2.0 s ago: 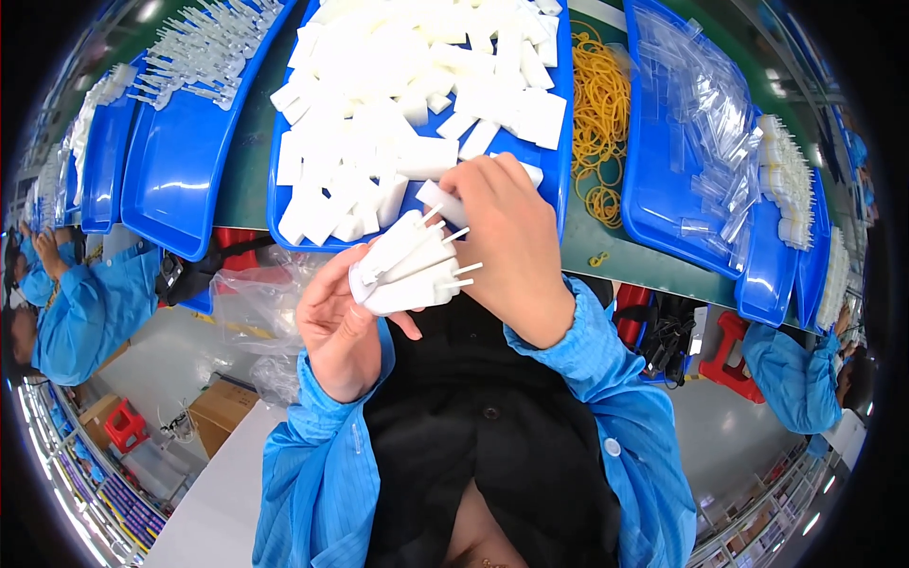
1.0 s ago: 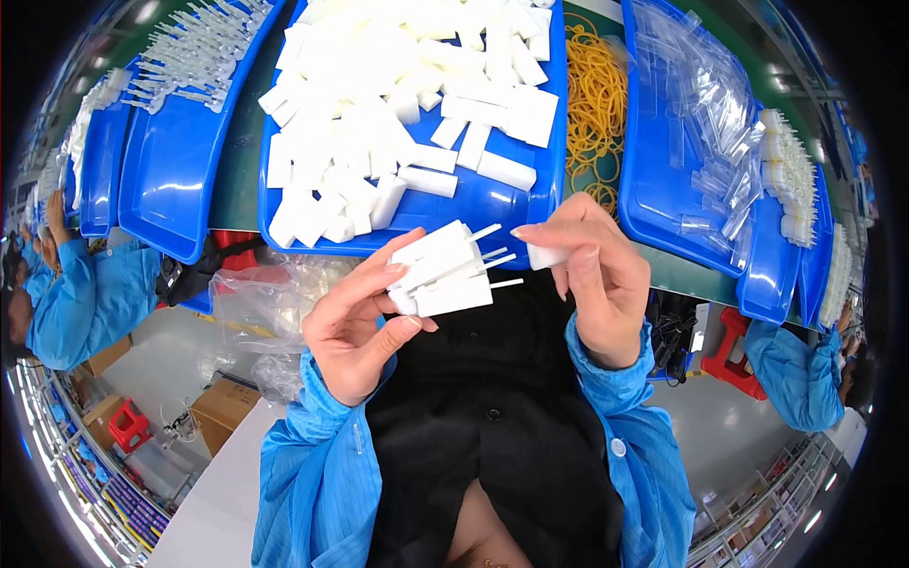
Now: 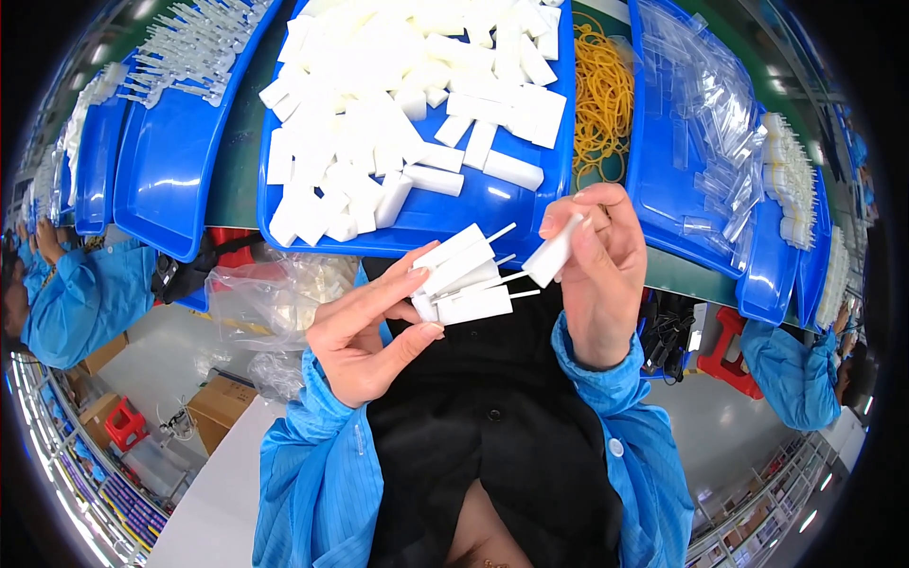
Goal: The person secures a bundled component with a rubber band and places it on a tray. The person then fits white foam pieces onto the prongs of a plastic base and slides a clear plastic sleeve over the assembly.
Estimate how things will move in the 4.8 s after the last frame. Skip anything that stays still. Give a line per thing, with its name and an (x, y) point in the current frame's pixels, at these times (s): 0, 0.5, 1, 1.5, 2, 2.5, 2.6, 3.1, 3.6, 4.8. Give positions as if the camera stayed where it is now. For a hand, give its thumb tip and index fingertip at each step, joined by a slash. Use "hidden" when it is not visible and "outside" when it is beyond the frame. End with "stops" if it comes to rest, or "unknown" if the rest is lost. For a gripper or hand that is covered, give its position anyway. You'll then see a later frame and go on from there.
bunch of white plastic prongs with foam pieces: (462, 280) (462, 279) (453, 286) (468, 282) (471, 285) (437, 278) (433, 277) (436, 278) (454, 284) (457, 285)
white foam piece: (554, 251) (481, 288) hidden hidden hidden hidden hidden hidden hidden hidden
clear plastic sleeve: hidden hidden hidden (702, 246) (584, 293) (598, 263) (625, 235) (603, 241) (635, 275) (545, 291)
left hand: (433, 329)/(421, 267) (436, 329)/(422, 266) (416, 323)/(409, 255) (423, 311)/(424, 242) (427, 319)/(434, 262) (393, 312)/(397, 251) (391, 311)/(395, 250) (391, 310)/(396, 251) (409, 318)/(416, 263) (424, 324)/(423, 277)
right hand: (580, 227)/(583, 200) (519, 273)/(531, 270) (630, 248)/(651, 227) (692, 255)/(708, 238) (611, 292)/(617, 259) (627, 266)/(626, 224) (631, 254)/(651, 223) (607, 249)/(618, 222) (646, 275)/(657, 260) (565, 298)/(577, 276)

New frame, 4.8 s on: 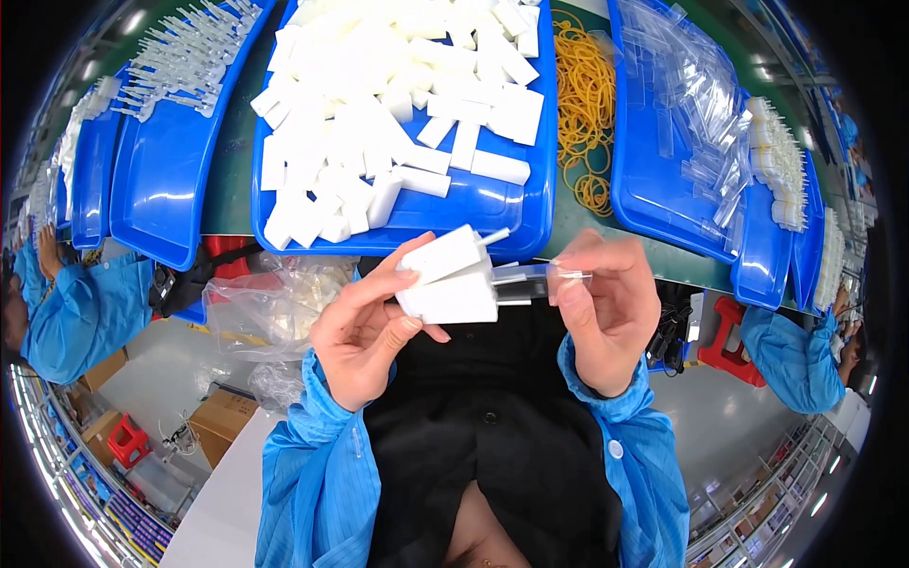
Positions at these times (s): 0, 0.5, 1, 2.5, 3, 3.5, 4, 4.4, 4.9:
bunch of white plastic prongs with foam pieces: (449, 280) (449, 286) (440, 281) (423, 285) (419, 278) (440, 272) (450, 289) (452, 301) (464, 314)
clear plastic sleeve: (537, 281) (534, 278) (500, 318) (495, 320) (499, 306) (518, 287) (513, 295) (511, 302) (495, 331)
left hand: (419, 321)/(415, 274) (415, 323)/(414, 278) (442, 337)/(445, 292) (453, 333)/(456, 311) (452, 320)/(448, 294) (443, 317)/(445, 286) (445, 346)/(439, 289) (441, 354)/(423, 255) (445, 363)/(441, 276)
right hand: (556, 287)/(567, 264) (545, 285)/(554, 264) (507, 332)/(531, 312) (512, 337)/(533, 313) (522, 320)/(530, 294) (543, 294)/(550, 275) (539, 287)/(528, 270) (555, 304)/(540, 279) (526, 346)/(522, 315)

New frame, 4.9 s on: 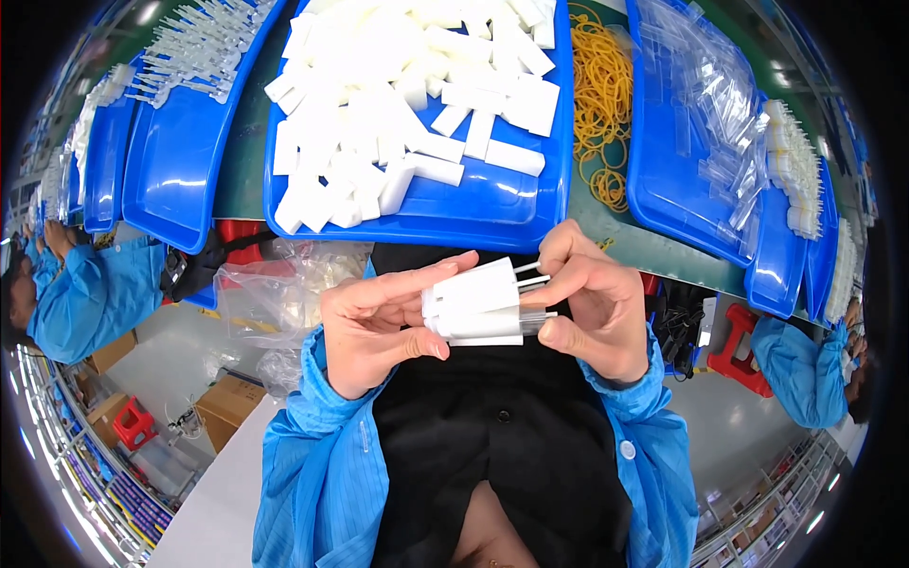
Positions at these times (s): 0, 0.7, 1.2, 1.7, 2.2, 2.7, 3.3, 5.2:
bunch of white plastic prongs with foam pieces: (473, 304) (443, 297) (452, 290) (482, 292) (493, 288) (492, 285) (469, 272) (448, 287)
clear plastic sleeve: hidden hidden hidden (725, 231) (708, 216) (615, 294) (561, 282) (513, 322)
left hand: (452, 353)/(451, 264) (416, 354)/(405, 236) (406, 327)/(413, 241) (446, 341)/(455, 256) (467, 333)/(470, 262) (471, 333)/(473, 267) (456, 324)/(446, 264) (466, 337)/(465, 314)
right hand: (535, 338)/(533, 306) (618, 269)/(644, 235) (706, 251)/(726, 226) (720, 261)/(730, 246) (711, 229)/(714, 216) (643, 288)/(645, 270) (579, 287)/(588, 263) (522, 337)/(553, 318)

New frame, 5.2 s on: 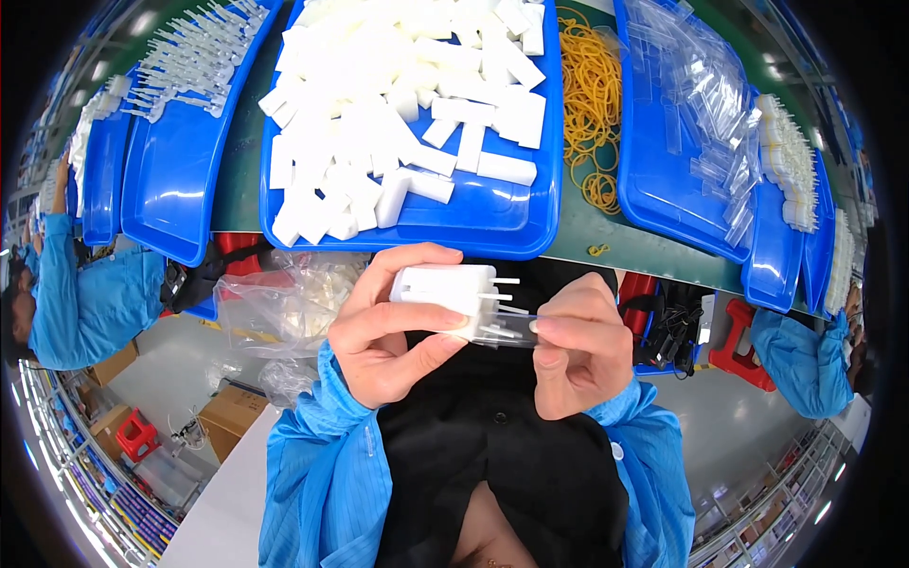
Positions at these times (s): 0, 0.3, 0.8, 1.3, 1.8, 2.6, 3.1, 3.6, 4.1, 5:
bunch of white plastic prongs with foam pieces: (443, 295) (438, 294) (443, 302) (451, 309) (467, 303) (470, 289) (471, 308) (479, 311) (455, 301) (486, 311)
clear plastic sleeve: (507, 328) (504, 328) (508, 331) (522, 341) (539, 304) (530, 285) (520, 302) (504, 308) hidden hidden
left hand: (462, 343)/(460, 321) (459, 338)/(458, 319) (450, 343)/(458, 330) (454, 354)/(449, 331) (436, 350)/(437, 309) (442, 326)/(437, 263) (451, 351)/(447, 270) (460, 358)/(460, 276) (417, 337)/(422, 259) (451, 339)/(464, 271)
right hand: (517, 342)/(546, 323) (510, 344)/(531, 325) (511, 345)/(527, 327) (522, 356)/(548, 342) (556, 310)/(561, 286) (546, 287)/(549, 259) (536, 323)/(542, 292) (517, 337)/(540, 309) (702, 211)/(723, 218) (674, 288)/(658, 275)

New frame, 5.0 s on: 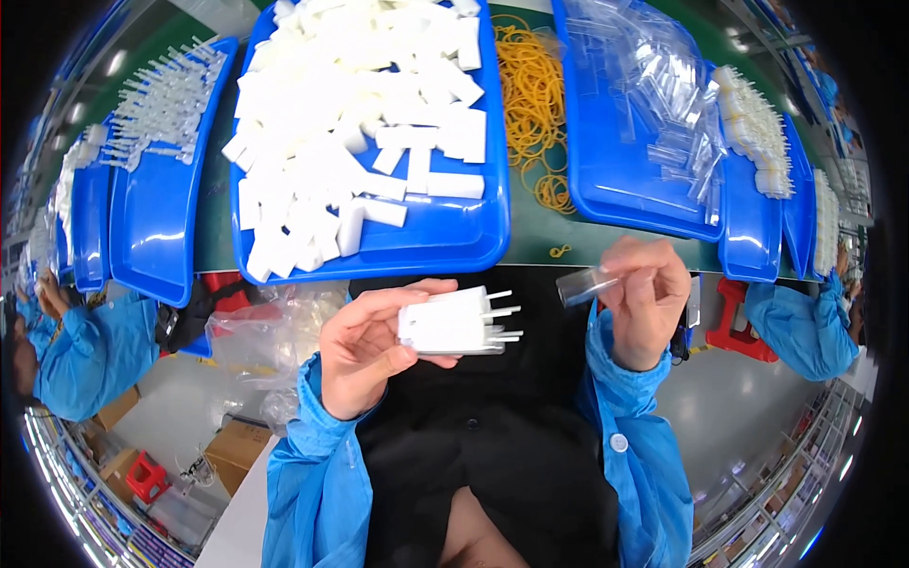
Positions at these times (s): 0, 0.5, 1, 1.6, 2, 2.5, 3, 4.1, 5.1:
bunch of white plastic prongs with foam pieces: (446, 324) (430, 309) (420, 315) (411, 314) (397, 305) (387, 306) (402, 307) (423, 306) (433, 313)
clear plastic sleeve: (588, 284) (518, 293) (485, 312) (475, 320) (464, 322) (452, 318) (472, 312) (477, 299) (461, 301)
left hand: (416, 353)/(421, 289) (415, 353)/(407, 305) (407, 344)/(406, 314) (431, 350)/(422, 321) (421, 342)/(404, 311) (412, 335)/(396, 312) (422, 339)/(408, 312) (404, 349)/(395, 298) (419, 351)/(409, 279)
right hand: (631, 277)/(615, 266) (547, 290)/(546, 266) (513, 311)/(513, 289) (497, 315)/(495, 296) (486, 325)/(483, 306) (474, 324)/(477, 303) (485, 321)/(489, 296) (492, 306)/(494, 280) (476, 335)/(487, 303)

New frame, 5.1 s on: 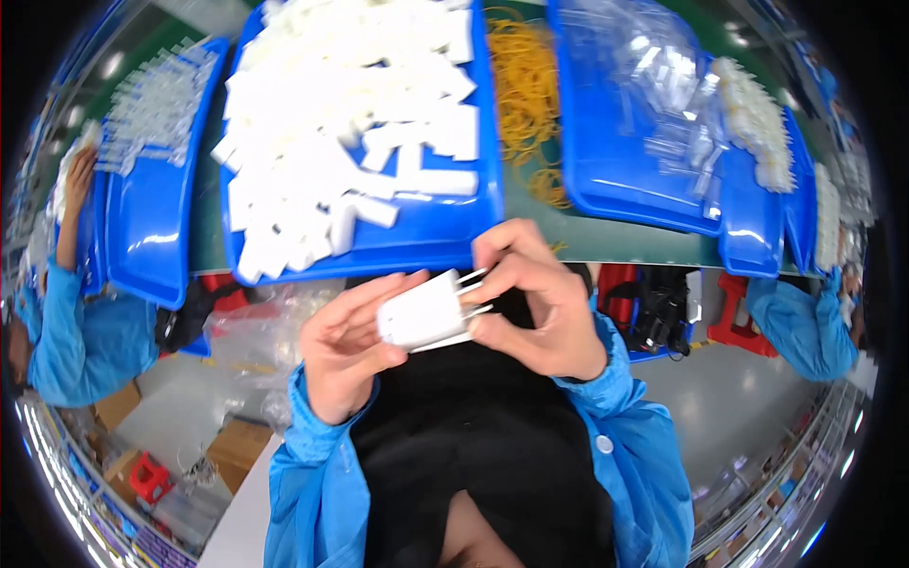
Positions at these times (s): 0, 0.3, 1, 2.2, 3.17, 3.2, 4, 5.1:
bunch of white plastic prongs with foam pieces: (423, 314) (407, 313) (431, 310) (412, 319) (377, 300) (379, 300) (407, 305) (434, 321)
clear plastic sleeve: hidden hidden (605, 243) (485, 319) (442, 310) (443, 309) (466, 306) (477, 316)
left hand: (409, 353)/(399, 279) (378, 353)/(375, 283) (410, 354)/(404, 290) (401, 346)/(411, 327) (410, 329)/(393, 304) (411, 329)/(393, 304) (391, 341)/(388, 309) (422, 359)/(417, 343)
right hand: (467, 335)/(477, 303) (679, 171)/(703, 181) (633, 250)/(621, 227) (492, 316)/(493, 296) (457, 317)/(460, 300) (458, 315)/(460, 298) (488, 301)/(487, 287) (491, 326)/(489, 316)

